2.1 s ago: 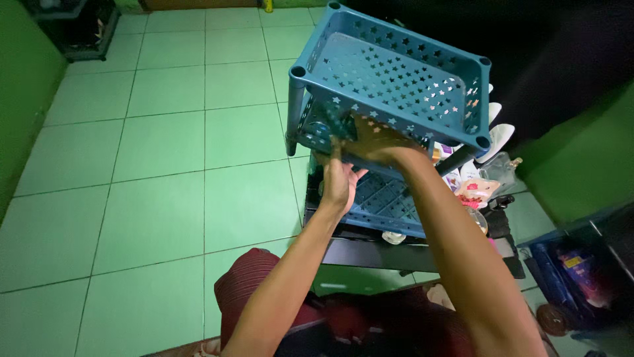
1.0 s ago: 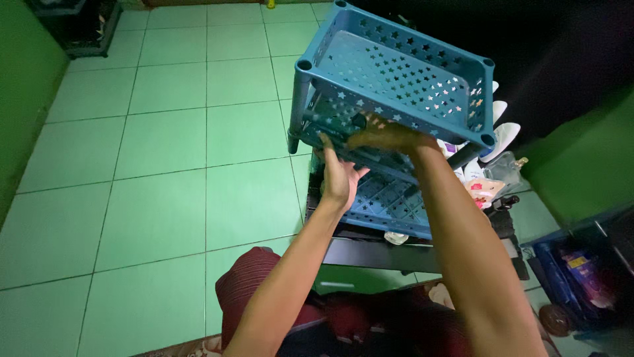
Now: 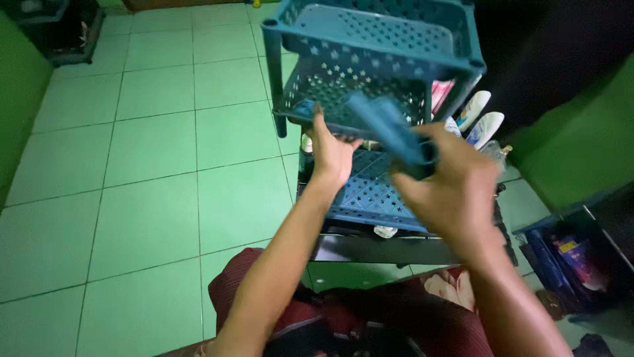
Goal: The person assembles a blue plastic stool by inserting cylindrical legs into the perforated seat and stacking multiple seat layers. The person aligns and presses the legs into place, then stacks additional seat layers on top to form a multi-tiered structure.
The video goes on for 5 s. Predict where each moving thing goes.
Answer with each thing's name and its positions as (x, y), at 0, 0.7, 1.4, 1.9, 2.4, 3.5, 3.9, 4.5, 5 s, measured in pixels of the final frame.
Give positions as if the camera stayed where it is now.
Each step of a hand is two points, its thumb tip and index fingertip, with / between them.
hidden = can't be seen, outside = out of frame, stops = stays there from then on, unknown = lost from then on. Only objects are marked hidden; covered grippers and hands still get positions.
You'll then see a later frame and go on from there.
blue two-tier plastic rack: (365, 67) (355, 47) (357, 49) (357, 48) (371, 48) (368, 36) (368, 41) (367, 57) (368, 62)
bunch of blue plastic legs: (393, 132) (488, 81) (428, 9) (435, 16) hidden outside (381, 6) (376, 29) (376, 36)
blue cylindrical plastic leg: hidden hidden hidden hidden hidden hidden (372, 8) (358, 31) (358, 38)
left hand: (317, 112)/(330, 110) (313, 73)/(315, 73) (324, 80)/(330, 84) (323, 79)/(331, 84) (334, 83)/(338, 86) (329, 68)/(334, 70) (328, 74)/(331, 77) (310, 119)/(313, 103) (294, 118)/(306, 119)
right hand: (399, 165)/(413, 134) (473, 104)/(489, 94) (428, 16)/(438, 1) (440, 32)/(458, 21) unknown

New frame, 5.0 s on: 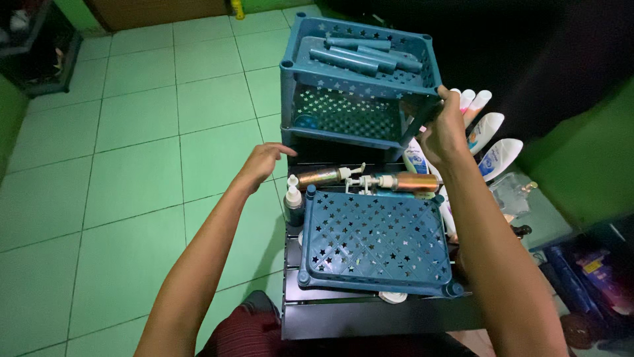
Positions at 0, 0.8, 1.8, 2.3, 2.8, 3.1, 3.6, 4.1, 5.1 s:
blue two-tier plastic rack: (357, 89) (354, 100) (360, 106) (360, 106) (356, 97) stops
bunch of blue plastic legs: (365, 56) (358, 71) (364, 77) (364, 78) (339, 54) stops
blue cylindrical plastic leg: (344, 60) (338, 82) (343, 85) (343, 85) (345, 83) (345, 83) (345, 84) (353, 63) (305, 56)
left hand: (277, 153)/(292, 151) (292, 151)/(291, 139) (291, 160)/(292, 145) (279, 163)/(285, 152) (268, 142)/(279, 132) (274, 131)/(283, 118) (287, 128)/(294, 114) (297, 132)/(295, 112) (301, 129)/(301, 116)
right hand: (445, 89)/(416, 89) (435, 97)/(410, 98) (444, 103)/(416, 108) (448, 102)/(431, 109) (405, 91)/(404, 85) (386, 95)/(387, 92) (362, 98)/(368, 87) (364, 47)/(360, 51) (300, 18)/(310, 31)

